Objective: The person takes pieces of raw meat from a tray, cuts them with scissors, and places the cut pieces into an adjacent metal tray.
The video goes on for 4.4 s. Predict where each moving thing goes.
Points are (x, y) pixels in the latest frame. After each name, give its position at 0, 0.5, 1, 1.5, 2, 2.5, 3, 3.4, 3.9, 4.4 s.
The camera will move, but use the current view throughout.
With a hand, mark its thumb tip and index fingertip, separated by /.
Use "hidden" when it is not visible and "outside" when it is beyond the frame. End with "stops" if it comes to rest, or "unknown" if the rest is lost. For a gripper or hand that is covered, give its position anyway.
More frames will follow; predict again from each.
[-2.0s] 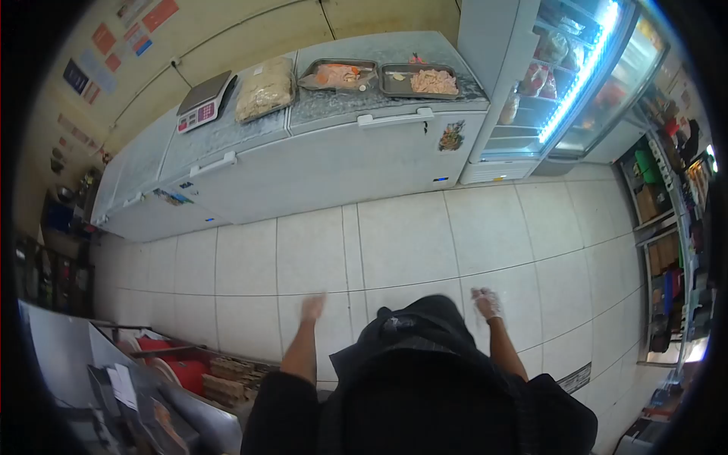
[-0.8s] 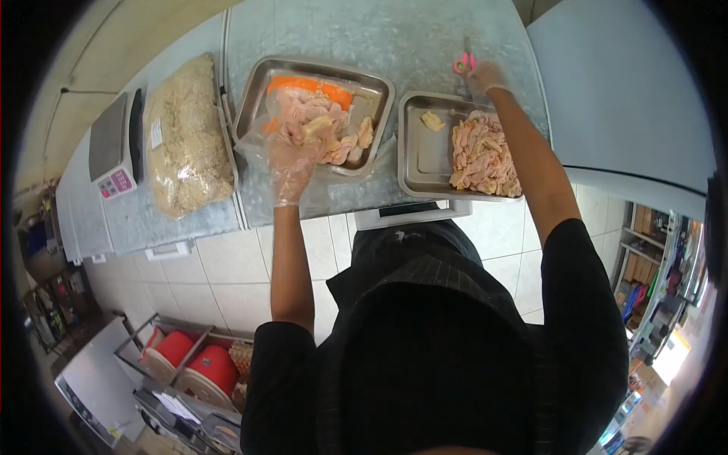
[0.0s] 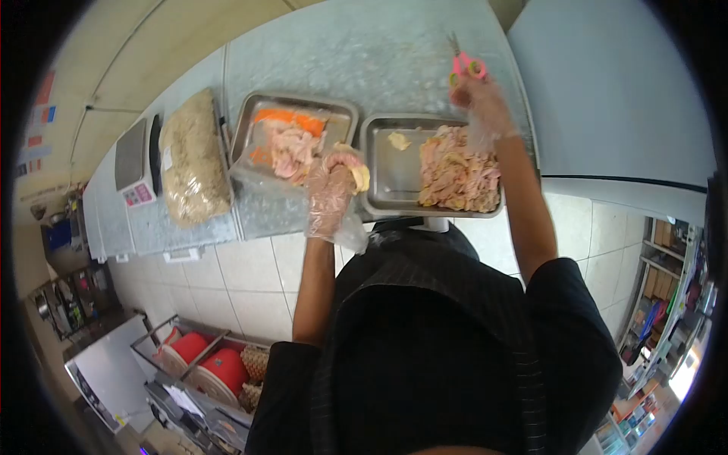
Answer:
pink-handled scissors: (463, 63) (464, 132) (454, 122) (447, 96) (428, 125) (436, 128) (474, 155) (466, 157) (447, 160) (446, 213)
yellowish piece of chicken skin: (355, 166) (405, 146) (403, 158) (367, 151) (356, 161) (412, 174) (414, 166) (421, 171) (417, 178) (397, 151)
left hand: (346, 166)/(355, 157) (413, 153)/(419, 135) (397, 161)/(407, 145) (342, 138)/(369, 126) (330, 138)/(368, 119) (411, 174)/(430, 158) (416, 174)/(417, 177) (408, 179)/(410, 183) (418, 189)/(407, 188) (404, 158)/(387, 161)
right hand: (466, 76)/(462, 72) (470, 138)/(457, 131) (468, 141)/(459, 144) (464, 162)/(470, 154) (485, 174)/(463, 163) (440, 177)/(439, 155) (439, 168)/(449, 153) (432, 177)/(441, 170) (424, 187)/(425, 173) (448, 218)/(423, 223)

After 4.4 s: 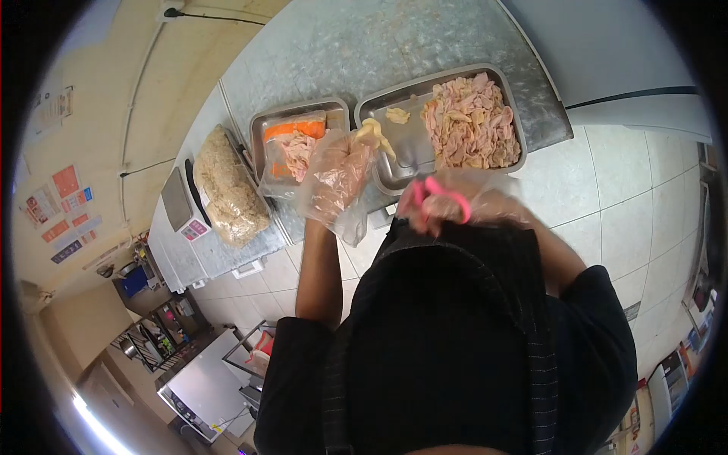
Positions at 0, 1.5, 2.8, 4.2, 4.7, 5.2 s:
pink-handled scissors: (424, 191) (507, 139) (513, 96) (463, 112) (470, 97) (516, 110)
yellowish piece of chicken skin: (373, 135) (405, 138) (435, 146) hidden hidden hidden
small pale piece of chicken skin: hidden hidden (342, 133) (432, 117) (438, 114) hidden
left hand: (374, 144)/(366, 149) (402, 149)/(394, 126) (342, 141)/(339, 141) (429, 129)/(428, 123) (421, 121)/(419, 114) (468, 114)/(454, 91)
right hand: (421, 199)/(411, 204) (491, 138)/(494, 150) (495, 121)/(517, 97) (435, 121)/(435, 122) (452, 105)/(464, 95) (494, 108)/(506, 86)

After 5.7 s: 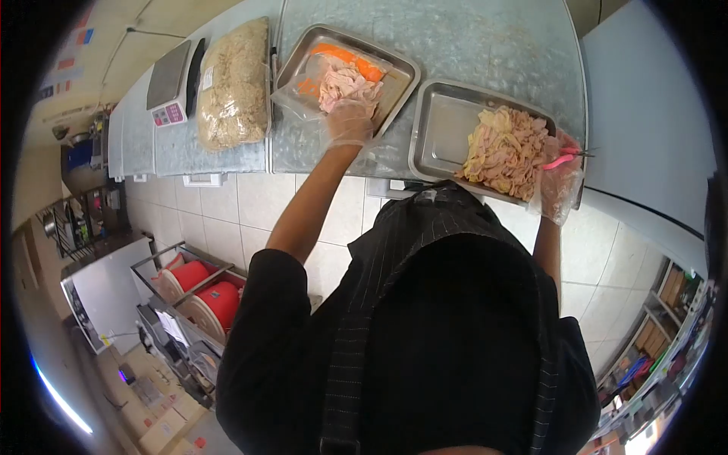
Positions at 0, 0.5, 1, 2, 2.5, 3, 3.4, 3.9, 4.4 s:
pink-handled scissors: (570, 155) (581, 156) (439, 83) (449, 90) (546, 101) (540, 121) (509, 115) (523, 88) (526, 96)
large pink piece of chicken skin: hidden hidden (322, 65) (414, 104) (475, 109) (451, 111) (468, 108) (472, 111) (478, 134)
left hand: (364, 112)/(362, 108) (325, 94)/(321, 91) (314, 55)/(318, 55) (401, 86)/(404, 82) (433, 103)/(436, 94) (432, 81)/(433, 70) (466, 99)/(466, 75) (440, 96)/(438, 86) (462, 105)/(469, 100)
right hand: (552, 146)/(563, 144) (561, 140)/(566, 135) (417, 94)/(426, 80) (421, 99)/(430, 68) (512, 98)/(509, 90) (518, 115)/(512, 110) (474, 124)/(487, 107) (500, 89)/(492, 89) (504, 94)/(490, 93)

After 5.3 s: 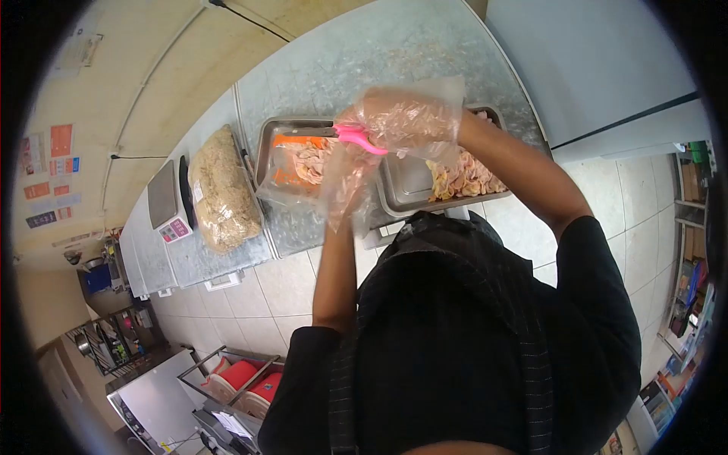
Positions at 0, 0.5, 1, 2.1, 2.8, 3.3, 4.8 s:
pink-handled scissors: (345, 132) (469, 138) (423, 162) (448, 163) (485, 129) (493, 141) (400, 171)
large pink piece of chicken skin: (355, 150) (381, 131) (413, 129) (398, 162) (427, 195) (421, 150) (396, 111)
left hand: (364, 145)/(359, 129) (394, 112)/(384, 118) (405, 108)/(388, 90) (410, 146)/(409, 134) (423, 200)/(427, 182) (423, 139)/(426, 125) (397, 108)/(384, 102)
right hand: (355, 138)/(364, 133) (448, 151)/(454, 131) (414, 202)/(404, 173) (455, 221)/(449, 201) (508, 165)/(469, 189) (481, 134)/(470, 146) (395, 207)/(387, 193)

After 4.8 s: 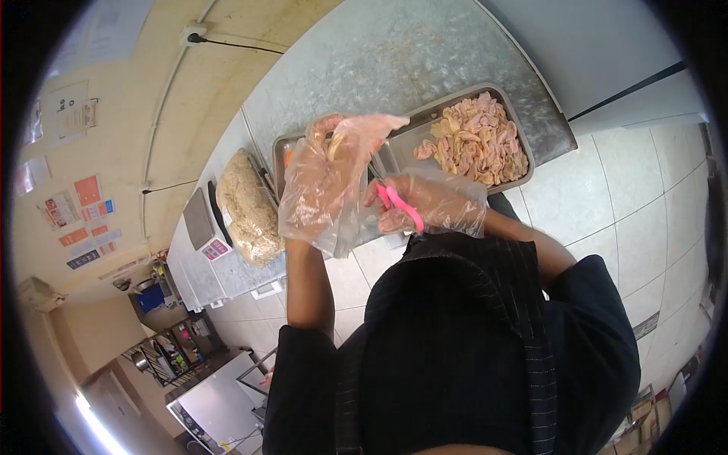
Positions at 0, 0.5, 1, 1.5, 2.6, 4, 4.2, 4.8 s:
pink-handled scissors: (384, 191) (370, 183) (387, 198) (403, 199) (464, 90) (448, 176) (478, 158) (406, 164)
large pink piece of chicken skin: (362, 135) (340, 167) (350, 172) (362, 176) (373, 170) (388, 214) (405, 200) (378, 201)
left hand: (357, 135)/(351, 126) (341, 146)/(355, 138) (365, 184)/(369, 170) (386, 201)/(397, 187) (373, 149)/(368, 136) (380, 173)/(372, 170) (408, 205)/(396, 208) (363, 188)/(376, 189)
right hand: (380, 232)/(378, 213) (368, 235)/(367, 209) (396, 246)/(404, 232) (415, 213)/(416, 240) (426, 117)/(425, 109) (427, 201)/(433, 192) (458, 179)/(464, 167) (388, 187)/(390, 184)

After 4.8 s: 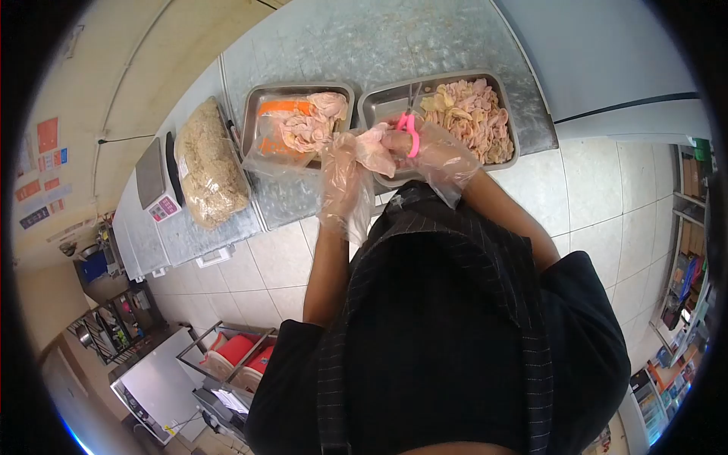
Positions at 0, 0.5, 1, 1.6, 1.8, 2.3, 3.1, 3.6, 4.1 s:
pink-handled scissors: (407, 121) (409, 111) (376, 89) (425, 148) (389, 163) (379, 148) (381, 135) (389, 134) (400, 143)
large pink piece of chicken skin: (375, 151) (367, 148) (368, 115) (387, 77) (412, 68) (421, 77) (407, 78) (416, 72) (403, 97)
left hand: (355, 139)/(367, 143) (326, 136)/(354, 123) (372, 124)/(382, 102) (368, 59)/(369, 60) (389, 52)/(379, 50) (379, 47)/(359, 30) (342, 52)/(315, 29) (358, 71)/(319, 30) (371, 99)/(371, 66)
right hand: (387, 139)/(383, 140) (388, 128)/(388, 109) (365, 116)/(370, 107) (408, 173)/(409, 152) (384, 200)/(375, 174) (373, 204)/(355, 157) (375, 195)/(363, 169) (386, 202)/(372, 167) (403, 222)/(387, 178)

